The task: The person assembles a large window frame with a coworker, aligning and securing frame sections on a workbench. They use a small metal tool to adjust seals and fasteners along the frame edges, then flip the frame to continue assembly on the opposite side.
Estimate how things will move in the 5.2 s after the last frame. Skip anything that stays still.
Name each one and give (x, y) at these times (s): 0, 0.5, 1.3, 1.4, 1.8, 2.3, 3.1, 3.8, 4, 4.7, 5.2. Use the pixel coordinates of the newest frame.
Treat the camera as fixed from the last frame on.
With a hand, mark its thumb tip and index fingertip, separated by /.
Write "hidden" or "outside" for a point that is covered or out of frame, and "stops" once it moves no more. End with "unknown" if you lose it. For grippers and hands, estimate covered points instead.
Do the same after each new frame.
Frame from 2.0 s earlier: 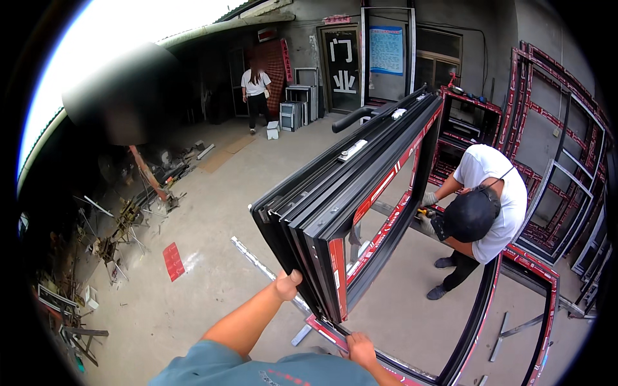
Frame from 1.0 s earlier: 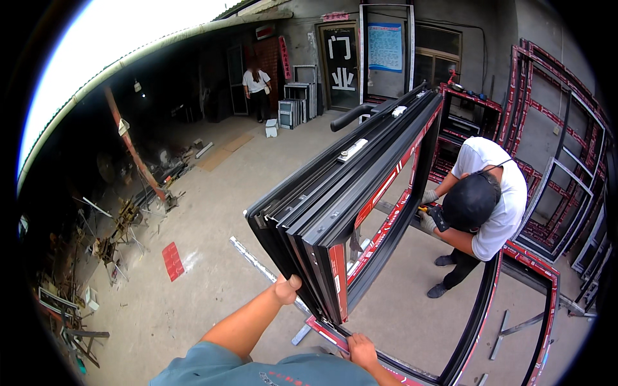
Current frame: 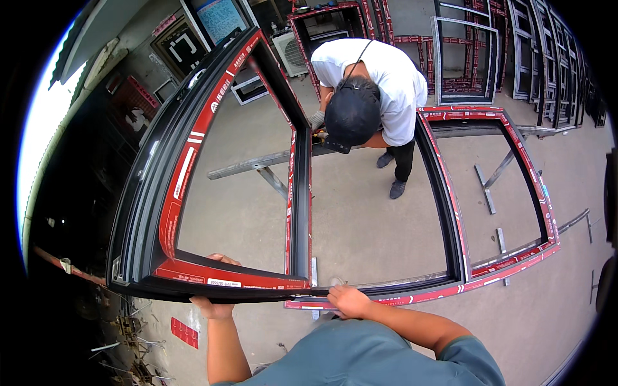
black window sash with red tape: (227, 174) (229, 173) (229, 173) (229, 173) (230, 172) (230, 173) (230, 172) (230, 172) (229, 172) (215, 203) (225, 207)
left hand: (189, 304)/(217, 257) (185, 304)/(213, 257) (183, 302)/(210, 256) (184, 301)/(211, 256) (183, 302)/(212, 257) (183, 303)/(212, 256) (182, 299)/(211, 255) (183, 298)/(208, 254) (184, 298)/(210, 254) (194, 296)/(203, 258) (215, 287)/(217, 242)
right hand: (335, 313)/(333, 302) (334, 312)/(332, 302) (333, 311)/(331, 301) (333, 311)/(331, 301) (333, 311)/(331, 301) (333, 313)/(331, 301) (332, 312)/(331, 301) (329, 313)/(332, 299) (327, 315)/(331, 299) (382, 311)/(366, 304) outside

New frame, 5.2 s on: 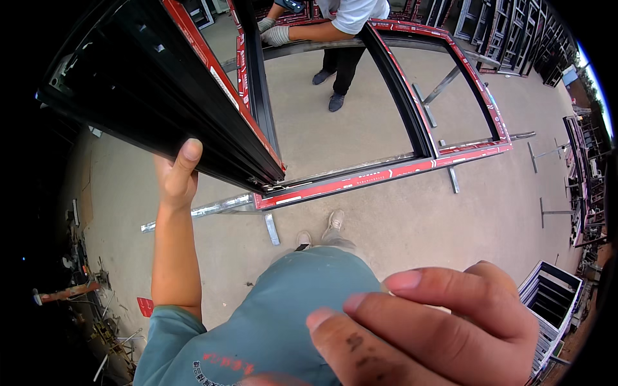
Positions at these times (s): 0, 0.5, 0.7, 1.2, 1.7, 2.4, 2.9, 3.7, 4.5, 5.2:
black window sash with red tape: (183, 92) (212, 51) (215, 43) (190, 58) (190, 58) hidden hidden hidden hidden hidden
left hand: (193, 145)/(189, 101) (181, 119)/(178, 95) (166, 126)/(156, 101) (301, 192)/(151, 147) (486, 172)/(476, 154) (543, 145)/(539, 154) (558, 195)/(551, 200) (570, 227)/(571, 221) (546, 231)/(545, 226) (562, 251)/(560, 249)
right hand: (330, 365)/(308, 329) (384, 317)/(396, 268) (423, 249)/(432, 222) (423, 282)/(427, 281) (460, 258)/(462, 255) (469, 280)/(466, 285) (527, 242)/(526, 245) (510, 280)/(504, 284) (533, 300)/(530, 298) (536, 294)/(534, 294)

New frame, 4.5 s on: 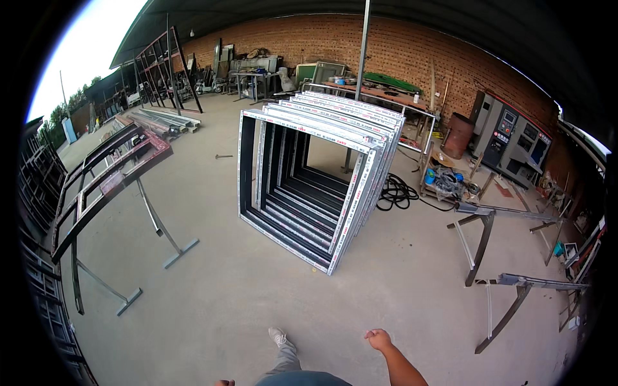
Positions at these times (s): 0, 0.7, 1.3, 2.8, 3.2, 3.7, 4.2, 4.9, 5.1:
left hand: (233, 380)/outside (214, 257)/(213, 265) (199, 254)/(201, 259) (191, 136)/(193, 138) (204, 123)/(206, 123) (215, 131)/(215, 132) (239, 114)/(238, 116) (271, 110)/(271, 112) (281, 108)/(281, 109)
right hand: (365, 333)/(364, 339) (324, 286)/(326, 288) (263, 189)/(264, 189) (233, 150)/(232, 152) (237, 161)/(237, 162) (259, 122)/(258, 125) (256, 136)/(257, 138) (291, 123)/(291, 123) (303, 116)/(304, 117)

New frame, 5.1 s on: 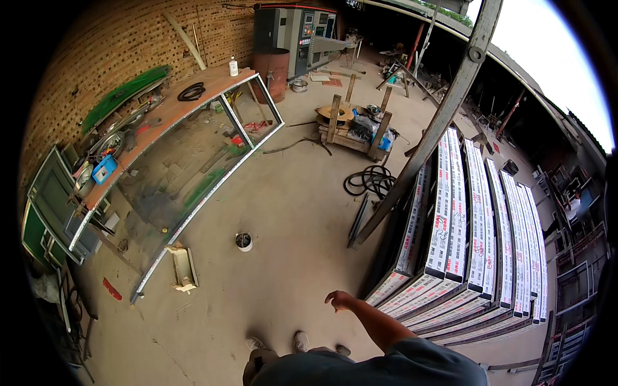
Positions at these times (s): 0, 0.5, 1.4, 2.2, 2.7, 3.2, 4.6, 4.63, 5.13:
left hand: (229, 376)/(229, 373) (189, 302)/(189, 300) (223, 210)/(219, 222) (286, 150)/(283, 154) (330, 123)/(327, 126) (368, 121)/(366, 122) (396, 117)/(392, 119) (393, 117)/(388, 118) (378, 113)/(376, 114)
right hand: (337, 305)/(324, 304) (336, 325)/(329, 321) (318, 305)/(314, 304) (351, 200)/(349, 204) (377, 169)/(377, 173) (402, 148)/(402, 150) (441, 144)/(442, 147) (440, 143)/(440, 145) (446, 133)/(445, 136)

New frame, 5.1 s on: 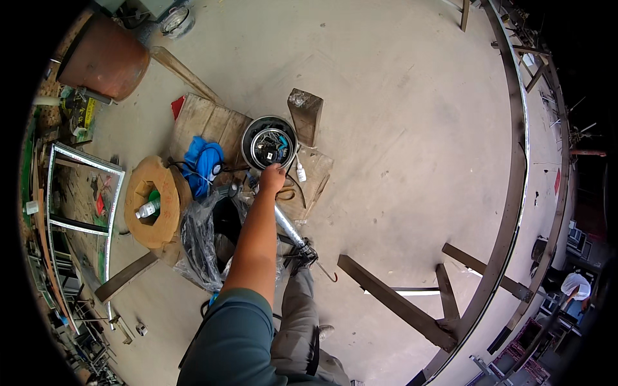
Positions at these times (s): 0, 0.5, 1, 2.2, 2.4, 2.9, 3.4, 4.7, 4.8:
small thin metal tool: hidden (277, 144) (297, 209) outside outside hidden hidden (477, 371) (487, 368)
left hand: (285, 168)/(280, 165) (280, 146)/(276, 150) (303, 210)/(302, 212) outside outside outside (457, 369)/(457, 364) (507, 340)/(506, 336) (507, 342)/(505, 338)
right hand: outside outside outside outside outside outside outside (479, 371)/(476, 371) (489, 367)/(487, 367)

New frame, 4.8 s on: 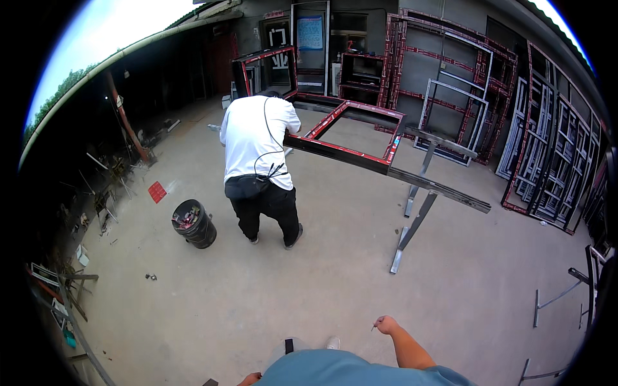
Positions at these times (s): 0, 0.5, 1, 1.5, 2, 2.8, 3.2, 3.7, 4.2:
small thin metal tool: (374, 326) (374, 274) (364, 179) (345, 146) (321, 135) hidden hidden hidden hidden
left hand: (267, 374)/(264, 375) (274, 304)/(270, 306) (285, 257)/(281, 262) (295, 247)/(291, 251) (289, 204)/(285, 209) (289, 149)/(283, 155) (287, 148)/(281, 154) (290, 155)/(284, 162) (294, 162)/(290, 171)
right hand: (372, 323)/(375, 325) (376, 269)/(376, 275) (362, 179)/(363, 182) (342, 145)/(343, 145) (320, 134)/(321, 134) (313, 124)/(314, 124) stops

